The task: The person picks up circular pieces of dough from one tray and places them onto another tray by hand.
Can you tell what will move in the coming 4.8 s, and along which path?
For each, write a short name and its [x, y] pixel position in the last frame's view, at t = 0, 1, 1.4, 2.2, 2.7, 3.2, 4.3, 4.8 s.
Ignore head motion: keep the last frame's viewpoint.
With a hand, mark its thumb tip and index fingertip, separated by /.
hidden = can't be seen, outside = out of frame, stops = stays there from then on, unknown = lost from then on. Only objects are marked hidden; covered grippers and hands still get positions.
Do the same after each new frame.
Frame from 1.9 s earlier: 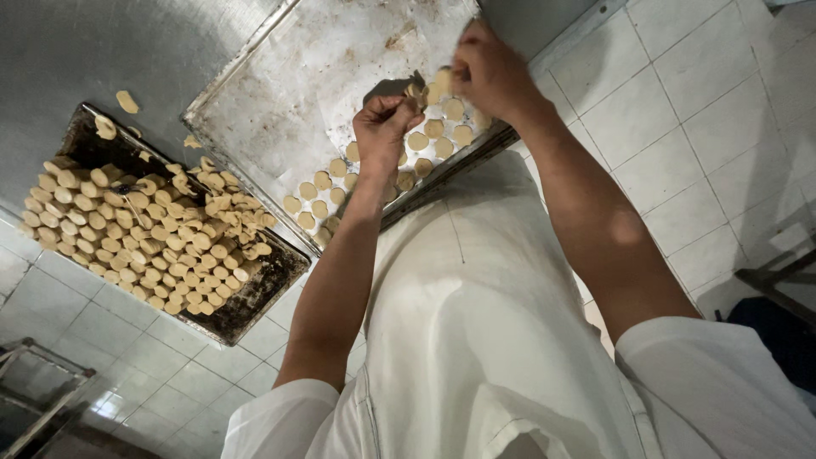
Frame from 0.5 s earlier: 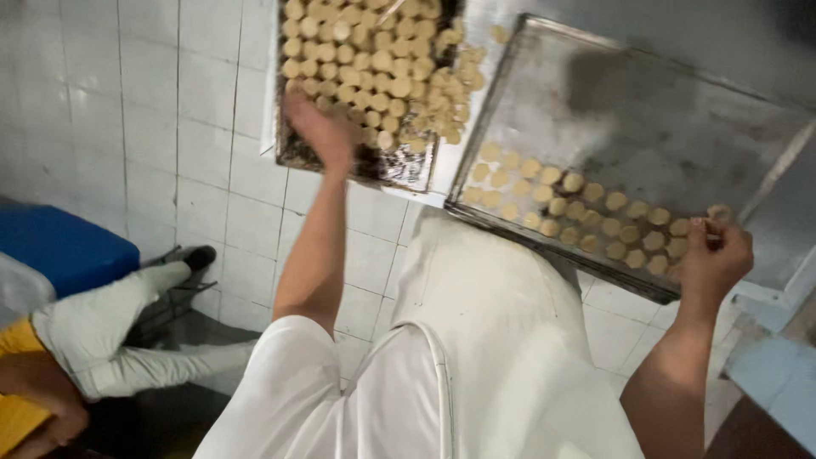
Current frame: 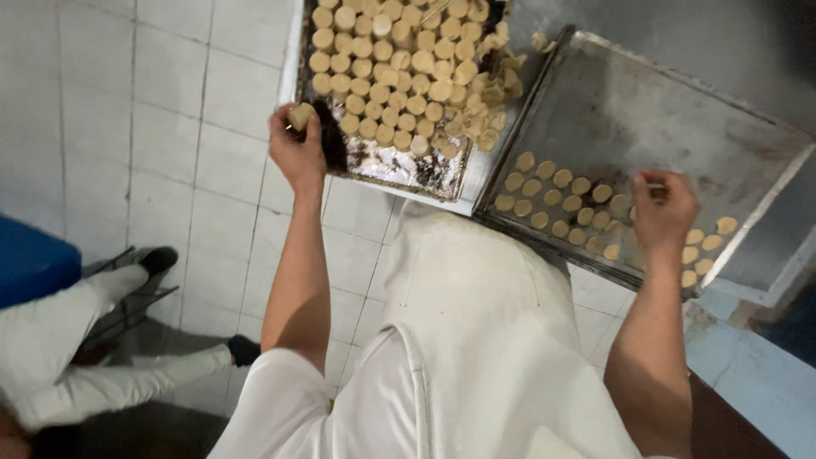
stack of dough rounds: [301, 116] [495, 145] [518, 155] [536, 157] [552, 156] [530, 151] [551, 160] [563, 166]
flat dough round: hidden [530, 155] hidden hidden hidden hidden [513, 143] [513, 143]
left hand: [323, 118]/[299, 100] [502, 153]/[504, 135] [521, 165]/[524, 147] [533, 167]/[539, 149] [540, 166]/[542, 160] [519, 160]/[521, 156] [535, 166]/[528, 163] [545, 171]/[540, 168]
right hand: [635, 178]/[641, 177] [527, 156]/[537, 159] [536, 163]/[546, 167] [552, 168]/[558, 172] [564, 167]/[566, 168] [580, 153]/[588, 151] [560, 168]/[563, 171] [565, 174]/[571, 175]

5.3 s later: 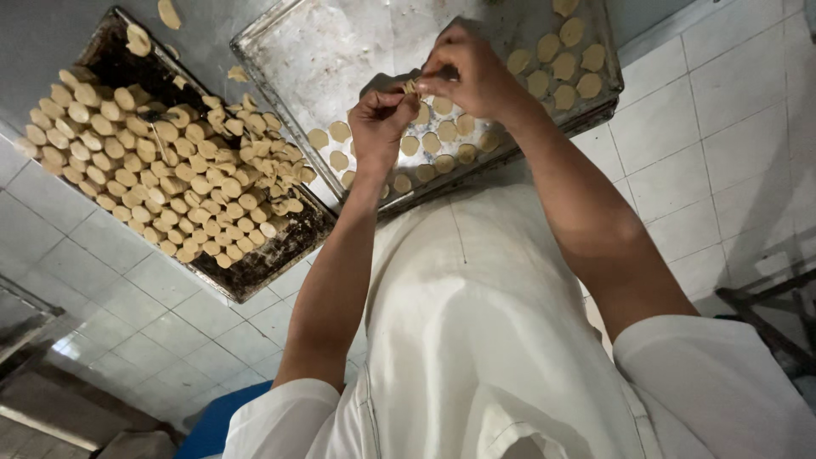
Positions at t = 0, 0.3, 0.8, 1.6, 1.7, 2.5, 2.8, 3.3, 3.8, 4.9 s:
stack of dough rounds: [411, 87] [419, 83] [438, 78] hidden hidden hidden hidden hidden hidden hidden
stack of dough rounds: hidden hidden hidden hidden hidden [309, 137] [325, 125] [339, 114] [343, 107] [364, 88]
left hand: [411, 100]/[407, 103] [418, 97]/[415, 98] [432, 83]/[436, 79] [363, 120]/[345, 105] [289, 181]/[264, 168] [321, 139]/[299, 118] [331, 130]/[320, 109] [351, 119]/[339, 97] [356, 116]/[342, 91] [376, 94]/[368, 74]
right hand: [418, 92]/[428, 81] [429, 89]/[443, 77] [452, 69]/[466, 66] [554, 25]/[557, 18] [533, 30]/[539, 26] [332, 134]/[332, 125] [347, 114]/[353, 112] [364, 90]/[376, 86] [359, 105]/[367, 94] [377, 88]/[384, 82]

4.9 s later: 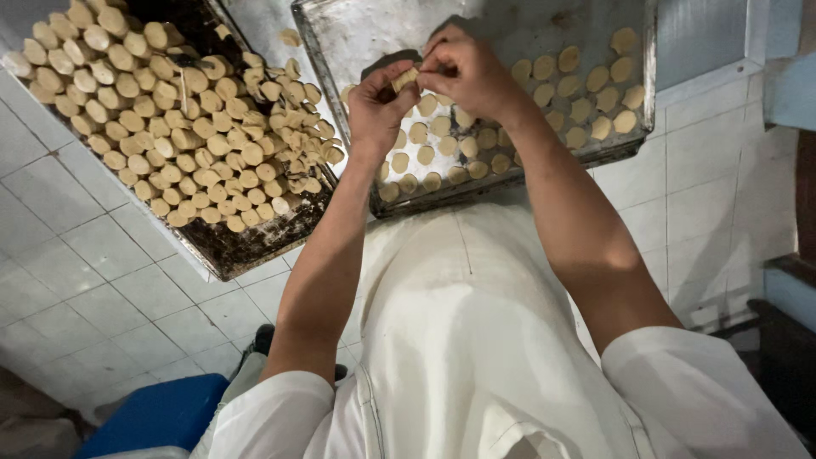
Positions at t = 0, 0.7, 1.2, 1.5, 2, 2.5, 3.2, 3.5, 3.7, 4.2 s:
stack of dough rounds: [405, 79] [423, 72] [436, 66] [443, 66] [448, 72] [463, 62] [485, 55] [487, 51] [504, 46] [531, 39]
left hand: [416, 87]/[411, 66] [419, 81]/[420, 75] [444, 78]/[441, 50] [449, 74]/[446, 52] [445, 65]/[447, 53] [463, 72]/[463, 48] [488, 61]/[487, 37] [490, 59]/[489, 35] [503, 56]/[505, 30] [528, 50]/[519, 51]
right hand: [420, 80]/[427, 76] [434, 68]/[448, 66] [452, 70]/[461, 64] [467, 62]/[482, 60] [498, 52]/[507, 50] [477, 65]/[491, 54] [500, 60]/[508, 58] [517, 45]/[527, 42] [524, 52]/[537, 42] [548, 39]/[563, 33]

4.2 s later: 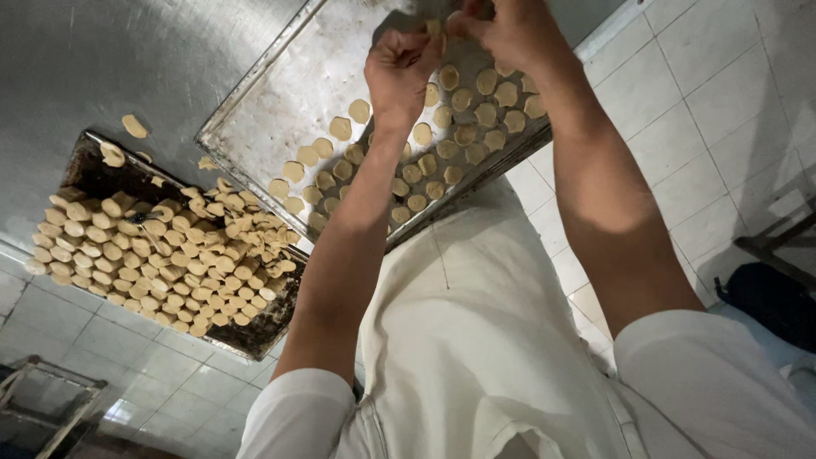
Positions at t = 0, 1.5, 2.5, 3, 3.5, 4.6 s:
left hand: [435, 42]/[428, 46] [429, 15]/[435, 11] unknown
right hand: [445, 26]/[459, 12] [440, 13]/[451, 2] [481, 18]/[491, 14] [304, 136]/[308, 127] [316, 96]/[324, 89] [311, 101]/[328, 90]

